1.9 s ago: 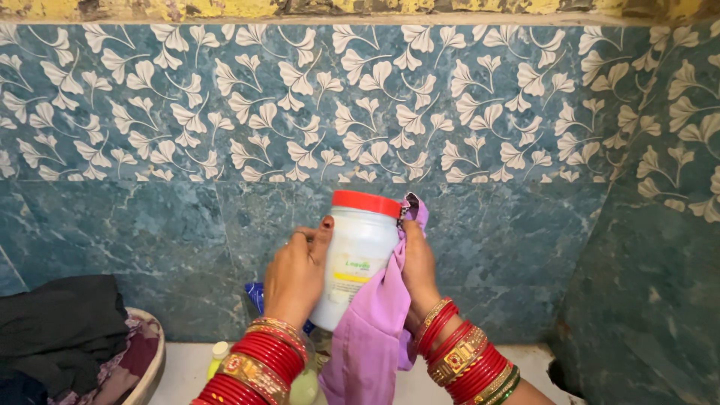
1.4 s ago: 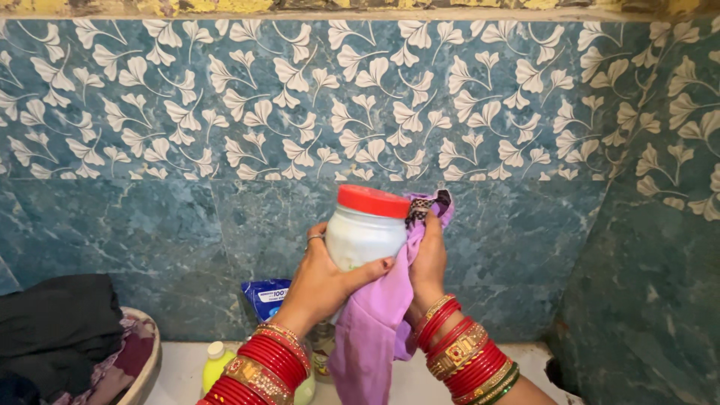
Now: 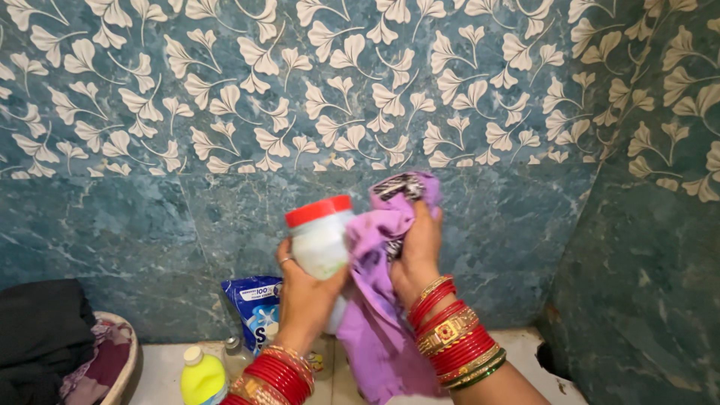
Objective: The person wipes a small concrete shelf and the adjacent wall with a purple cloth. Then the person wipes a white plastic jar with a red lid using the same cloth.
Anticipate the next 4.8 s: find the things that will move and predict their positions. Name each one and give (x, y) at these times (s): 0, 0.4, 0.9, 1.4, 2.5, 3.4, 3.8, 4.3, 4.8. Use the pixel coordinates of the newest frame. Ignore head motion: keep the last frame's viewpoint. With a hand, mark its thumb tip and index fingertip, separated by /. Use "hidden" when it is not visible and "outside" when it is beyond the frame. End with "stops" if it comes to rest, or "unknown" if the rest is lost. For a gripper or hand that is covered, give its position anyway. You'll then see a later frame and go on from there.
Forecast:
white plastic jar with red lid: (327, 259) (272, 240) (275, 224) (263, 219) (289, 209) (321, 226) (303, 222) (323, 229) (290, 217)
purple cloth: (377, 276) (317, 246) (353, 219) (308, 223) (348, 209) (372, 240) (355, 215) (381, 237) (343, 217)
left hand: (350, 260)/(288, 232) (284, 238)/(241, 240) (289, 218)/(231, 214) (275, 214)/(240, 216) (312, 199)/(256, 193) (343, 220)/(289, 207) (326, 210)/(275, 218) (349, 220)/(289, 212) (311, 208)/(259, 215)
right hand: (419, 200)/(413, 197) (322, 232)/(331, 198) (351, 218)/(356, 194) (295, 237)/(325, 190) (327, 225)/(348, 193) (374, 205)/(343, 214) (337, 222)/(353, 195) (377, 200)/(346, 212) (322, 230)/(335, 197)

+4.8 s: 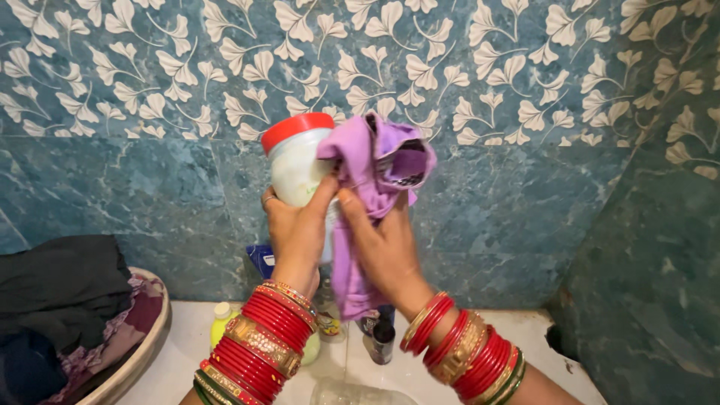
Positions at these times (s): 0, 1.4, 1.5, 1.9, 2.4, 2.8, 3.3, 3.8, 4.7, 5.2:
white plastic jar with red lid: (312, 183) (307, 184) (307, 181) (341, 193) (358, 197) (354, 187) (354, 174) (327, 172) (328, 174) (305, 167)
purple cloth: (367, 186) (359, 186) (363, 186) (403, 190) (425, 206) (414, 196) (411, 171) (380, 177) (383, 178) (355, 178)
left hand: (334, 176)/(281, 180) (329, 179)/(274, 175) (329, 181)/(273, 169) (351, 186)/(319, 165) (335, 186)/(329, 173) (329, 172)/(295, 176) (340, 166)/(318, 166) (352, 170)/(298, 176) (331, 164)/(317, 169) (313, 171)/(292, 175)
right hand: (346, 197)/(360, 166) (334, 195)/(337, 177) (342, 196)/(344, 178) (402, 162)/(360, 173) (411, 145)/(371, 151) (412, 147)/(367, 147) (421, 140)/(381, 144) (368, 171)/(355, 165) (378, 162)/(360, 177) (328, 204)/(339, 182)

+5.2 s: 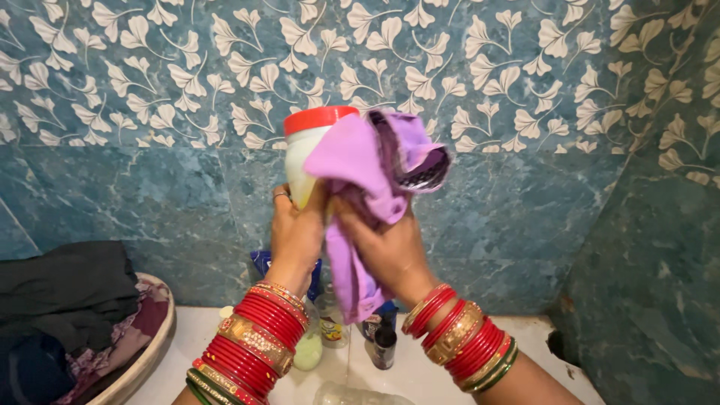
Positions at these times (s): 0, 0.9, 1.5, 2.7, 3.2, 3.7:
white plastic jar with red lid: (317, 175) (315, 182) (334, 194) (295, 180) (331, 195) (342, 188)
purple cloth: (366, 186) (378, 195) (390, 192) (350, 200) (385, 193) (413, 194)
left hand: (325, 179)/(305, 184) (311, 174)/(304, 176) (338, 186)/(320, 186) (304, 174)/(280, 179) (336, 186)/(314, 189) (309, 176)/(339, 170)
right hand: (339, 211)/(351, 189) (363, 207)/(371, 189) (379, 177)/(371, 190) (337, 223)/(328, 207) (376, 182)/(363, 175) (407, 163)/(353, 163)

